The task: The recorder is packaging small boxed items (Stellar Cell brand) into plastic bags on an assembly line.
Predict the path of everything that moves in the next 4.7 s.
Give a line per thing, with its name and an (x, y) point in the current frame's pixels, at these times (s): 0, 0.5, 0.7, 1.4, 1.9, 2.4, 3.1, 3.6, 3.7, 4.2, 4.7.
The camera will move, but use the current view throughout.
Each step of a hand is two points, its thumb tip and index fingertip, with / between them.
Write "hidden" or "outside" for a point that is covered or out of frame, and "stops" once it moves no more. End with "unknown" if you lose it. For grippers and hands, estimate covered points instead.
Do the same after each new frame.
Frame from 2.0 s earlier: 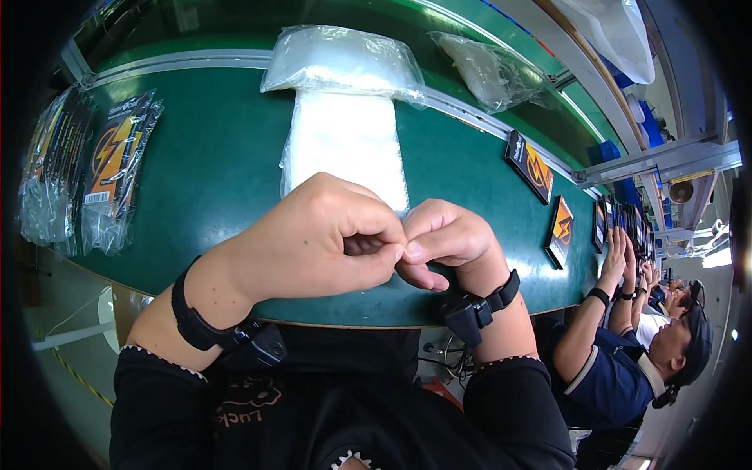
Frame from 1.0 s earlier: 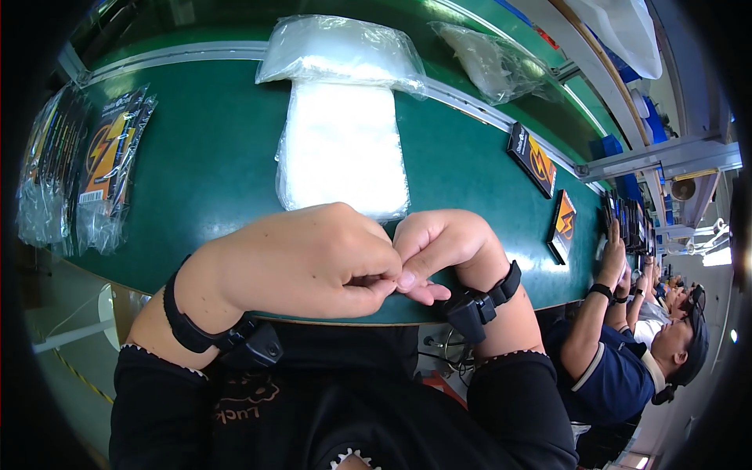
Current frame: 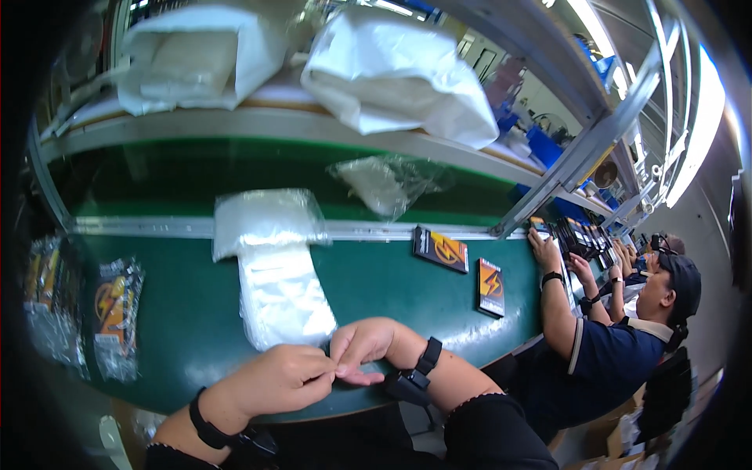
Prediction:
left hand: (331, 382)/(330, 380) (323, 386)/(317, 380) (329, 415)/(320, 405) (289, 288)/(286, 296) (297, 266)/(298, 278) (297, 278)/(305, 281) (296, 311)/(305, 297) (287, 294)/(295, 280) (287, 291)/(293, 278) (290, 294)/(298, 283) (300, 318)/(304, 308)
right hand: (338, 371)/(361, 380) (324, 366)/(350, 378) (328, 389)/(360, 397) (296, 277)/(334, 310) (305, 260)/(344, 299) (309, 263)/(351, 306) (314, 305)/(333, 315) (310, 290)/(323, 282) (309, 287)/(320, 281) (309, 282)/(319, 295) (314, 309)/(318, 319)

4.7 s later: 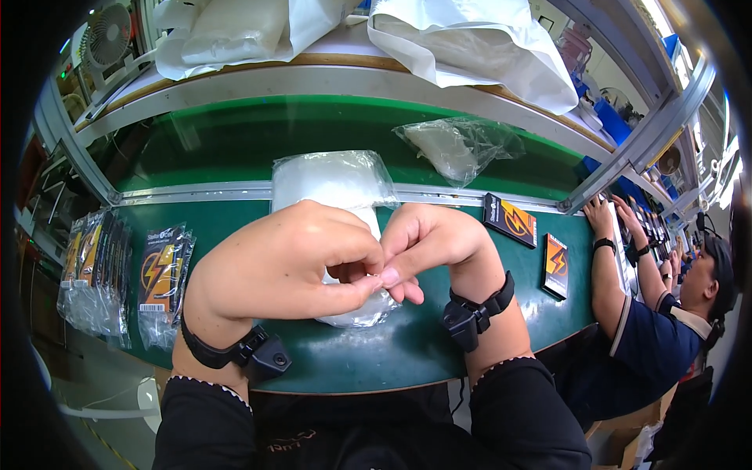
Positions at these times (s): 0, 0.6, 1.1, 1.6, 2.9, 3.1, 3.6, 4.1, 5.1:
left hand: (369, 289)/(374, 279) (371, 280)/(370, 275) (368, 276)/(381, 266) (368, 282)/(376, 271) (369, 269)/(385, 260) (368, 275)/(384, 267) (374, 280)/(381, 271) (366, 274)/(370, 267) (208, 388)/(204, 387)
right hand: (384, 278)/(386, 290) (393, 269)/(409, 293) (395, 263)/(413, 292) (390, 270)/(405, 296) (399, 269)/(400, 286) (395, 273)/(396, 289) (399, 282)/(396, 294) (389, 278)/(399, 290) (298, 318)/(318, 287)

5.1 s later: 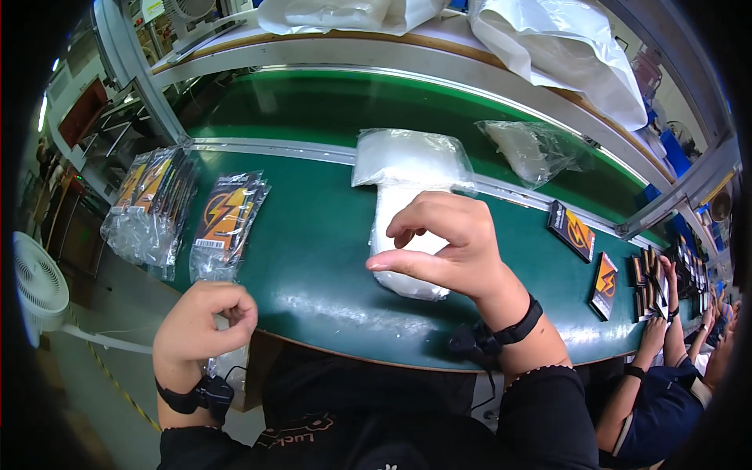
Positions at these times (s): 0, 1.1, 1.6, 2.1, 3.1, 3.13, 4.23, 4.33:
left hand: (251, 325)/(247, 324) (392, 338)/(397, 328) (399, 338)/(406, 332) (403, 343)/(409, 339) (402, 348)/(409, 339) (404, 347)/(412, 339) (389, 336)/(400, 328) (389, 336)/(400, 328)
right hand: (373, 266)/(400, 240) (408, 336)/(413, 344) (414, 337)/(421, 346) (423, 340)/(428, 352) (424, 341)/(422, 354) (425, 340)/(422, 353) (406, 337)/(408, 350) (407, 337)/(409, 350)

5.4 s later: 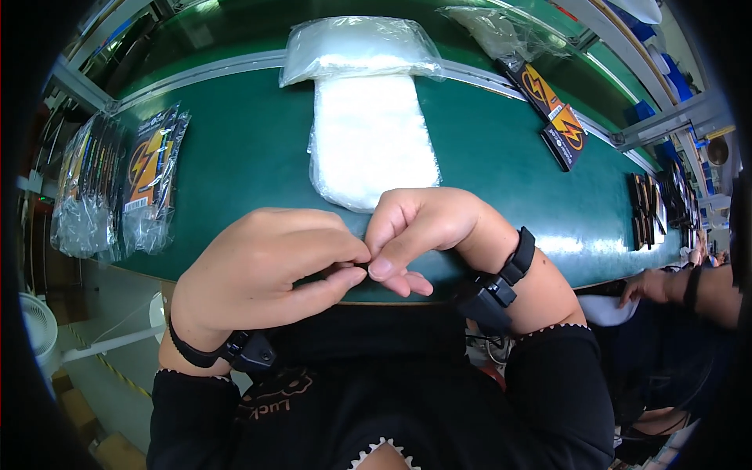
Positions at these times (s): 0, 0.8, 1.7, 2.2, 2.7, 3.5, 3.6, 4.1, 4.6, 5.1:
left hand: (349, 275)/(361, 260) (376, 284)/(393, 276) (373, 294)/(385, 286) (355, 288)/(366, 278) (349, 295)/(359, 282) (346, 281)/(353, 272) (347, 281)/(355, 270) (364, 271)/(373, 252) (359, 224)/(366, 208) (342, 206)/(351, 191)
right hand: (372, 273)/(398, 289) (396, 291)/(414, 305) (393, 297)/(414, 308) (379, 281)/(405, 298) (376, 282)/(402, 299) (369, 276)/(398, 293) (370, 274)/(397, 292) (382, 259)/(407, 283) (369, 213)/(362, 243) (352, 197)/(346, 233)

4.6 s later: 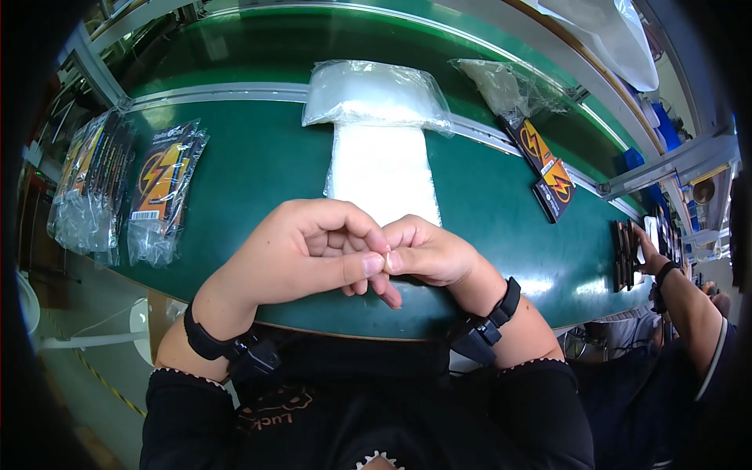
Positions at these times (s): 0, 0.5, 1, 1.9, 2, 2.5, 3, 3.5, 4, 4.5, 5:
left hand: (374, 268)/(380, 254) (358, 250)/(367, 237) (358, 241)/(364, 233) (371, 244)/(361, 223) (370, 241)/(360, 222) (375, 243)/(363, 227) (377, 239)/(367, 222) (368, 233)/(359, 218) (375, 240)/(377, 236) (362, 233)/(365, 230) (361, 240)/(364, 240)
right hand: (380, 257)/(369, 283) (364, 241)/(354, 272) (362, 237)/(353, 279) (375, 229)/(368, 248) (375, 229)/(368, 247) (375, 228)/(365, 254) (378, 229)/(361, 252) (373, 223)/(355, 250) (380, 218)/(359, 252) (377, 220)/(363, 252) (368, 235)/(359, 249)

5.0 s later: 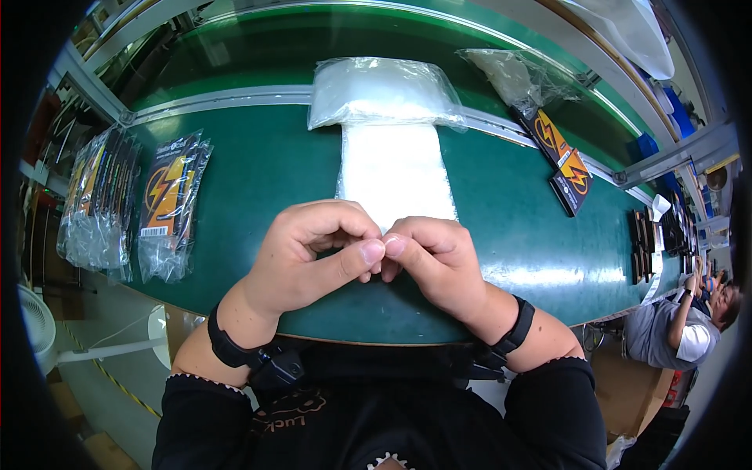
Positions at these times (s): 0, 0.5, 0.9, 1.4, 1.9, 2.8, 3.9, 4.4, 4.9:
left hand: (376, 251)/(379, 250) (373, 256)/(375, 260) (373, 277)/(374, 283) (373, 282)/(375, 289) (373, 277)/(373, 282) (374, 280)/(377, 290) (374, 285)/(377, 289) (375, 278)/(371, 285) (373, 279)/(375, 286)
right hand: (383, 244)/(375, 258) (379, 249)/(381, 275) (378, 266)/(391, 293) (377, 271)/(389, 297) (376, 265)/(389, 286) (379, 278)/(392, 294) (379, 275)/(391, 293) (378, 267)/(390, 289) (379, 266)/(392, 289)

